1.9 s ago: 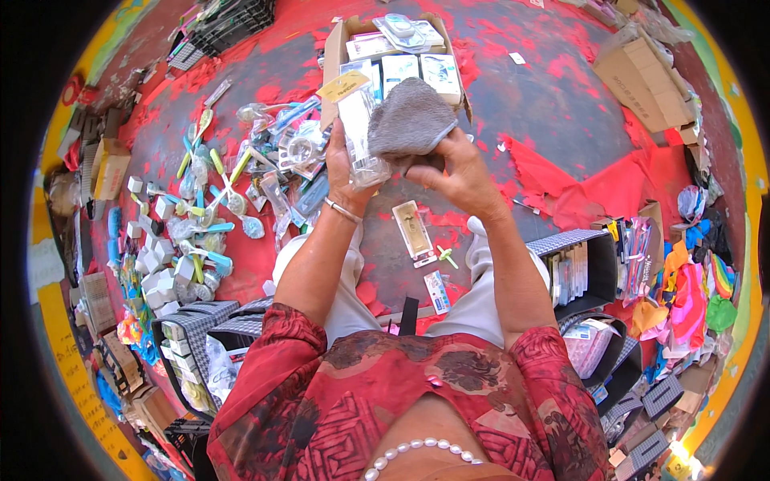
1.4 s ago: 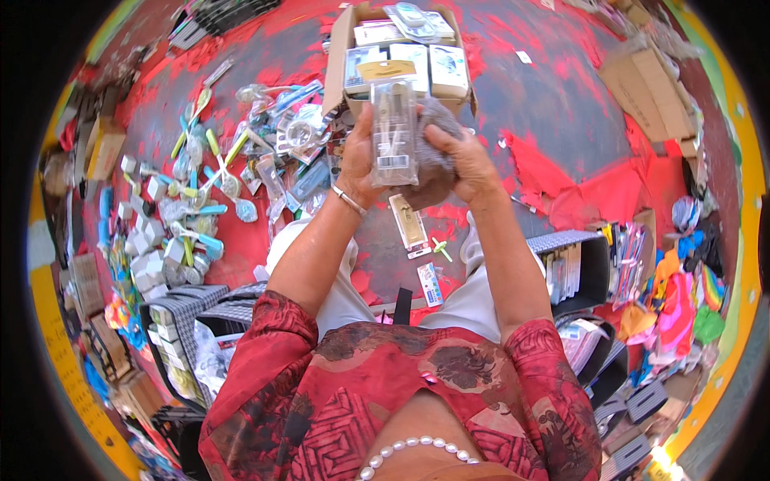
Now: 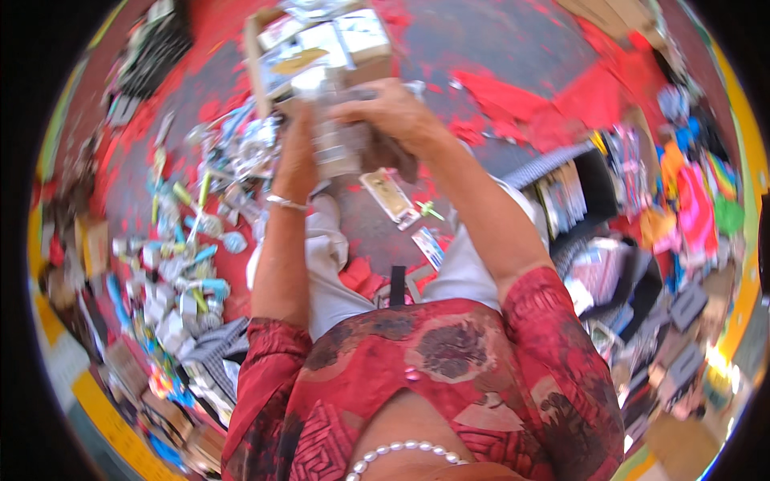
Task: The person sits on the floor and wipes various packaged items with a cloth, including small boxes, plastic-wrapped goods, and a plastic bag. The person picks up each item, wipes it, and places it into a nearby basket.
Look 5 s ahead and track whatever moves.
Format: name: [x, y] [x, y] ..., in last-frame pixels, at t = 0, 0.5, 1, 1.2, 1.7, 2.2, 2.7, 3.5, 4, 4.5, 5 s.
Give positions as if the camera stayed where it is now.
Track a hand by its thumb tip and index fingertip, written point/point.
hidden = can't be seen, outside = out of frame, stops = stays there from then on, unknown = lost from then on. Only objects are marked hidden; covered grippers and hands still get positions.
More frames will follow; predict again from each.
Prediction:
gray cloth: [385, 144] [322, 131] [314, 113] [348, 133] [461, 209] [577, 281] [578, 287] hidden hidden hidden hidden
clear plastic package with yellow tab: [327, 118] [338, 105] [285, 140] [273, 116] [362, 103] [616, 222] [609, 250] [585, 204] [577, 194] [563, 201] [549, 201]
left hand: [301, 103]/[322, 96] [335, 108]/[358, 102] [289, 114]/[313, 102] [276, 112]/[303, 98] [368, 81]/[418, 63] [578, 197]/[577, 178] [286, 154]/[306, 142] [287, 179]/[294, 175] [280, 181]/[287, 178] [281, 187]/[288, 185] [289, 187]/[296, 185]
right hand: [337, 113]/[340, 115] [326, 117]/[328, 106] [310, 132]/[318, 115] [292, 169]/[306, 153] [471, 137]/[459, 131] [602, 253]/[597, 236] [597, 259]/[595, 257] [584, 221]/[589, 221] [583, 210]/[588, 209] [568, 218]/[576, 216] [546, 225]/[556, 222]

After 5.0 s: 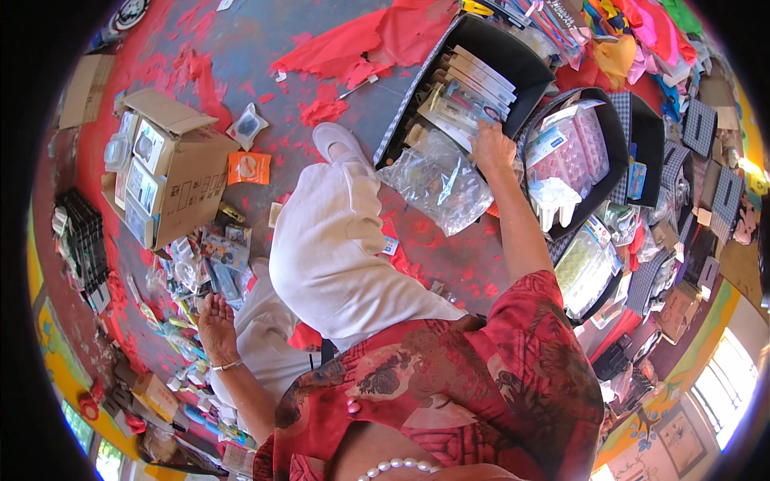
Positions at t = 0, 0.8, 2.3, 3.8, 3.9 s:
gray cloth: hidden hidden [514, 104] [259, 140] [249, 143]
orange cable packet: [248, 168] [248, 168] [248, 168] [243, 152] [237, 163]
left hand: [204, 303]/[209, 294] [209, 293]/[215, 284] [180, 260]/[187, 251] [158, 280]/[159, 266] [159, 276]/[159, 263]
right hand: [469, 141]/[480, 130] [465, 133]/[472, 124] [490, 77]/[501, 77] [235, 147]/[238, 143] [225, 146]/[228, 143]

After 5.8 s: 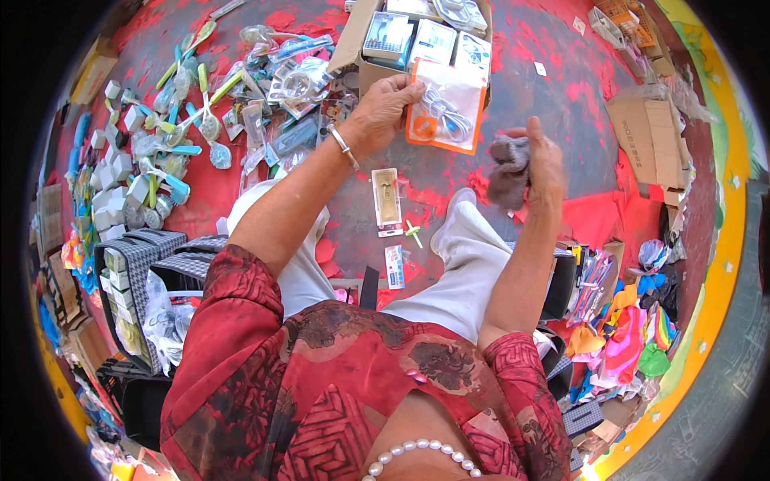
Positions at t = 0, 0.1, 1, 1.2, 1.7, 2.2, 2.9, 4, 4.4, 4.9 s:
gray cloth: [508, 171] [499, 172] [499, 144] [434, 116] [548, 129] [439, 190] [474, 188] [479, 152] [477, 159] [509, 153]
orange cable packet: [446, 107] [449, 110] [432, 121] [422, 143] [423, 122] [387, 106] [414, 179] hidden hidden hidden
left hand: [417, 80]/[425, 85] [423, 84]/[430, 91] [426, 102]/[464, 115] [427, 105]/[463, 114] [425, 98]/[466, 110] [415, 73]/[445, 74] [453, 125]/[447, 112] [156, 301]/[156, 315] [161, 296]/[157, 304] [149, 298]/[145, 314]
right hand: [528, 119]/[509, 136] [516, 114]/[496, 133] [521, 99]/[525, 106] [470, 97]/[473, 95] [563, 109]/[562, 112] [431, 144]/[440, 151] [463, 115]/[463, 105] [491, 98]/[476, 99] [490, 108]/[475, 110] [541, 109]/[529, 110]

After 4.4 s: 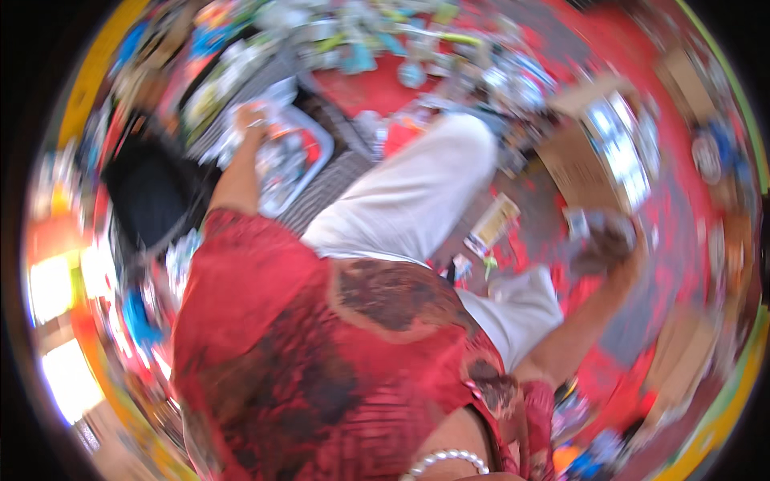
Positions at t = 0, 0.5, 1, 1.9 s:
gray cloth: [599, 247] [619, 261] [627, 271] [587, 283]
left hand: [264, 110]/[251, 112] [249, 101]/[231, 109] [529, 71]/[527, 67] [535, 191]/[543, 184]
right hand: [634, 222]/[623, 215] [657, 249]/[651, 244] [667, 276]/[661, 270] [601, 267]/[597, 263]

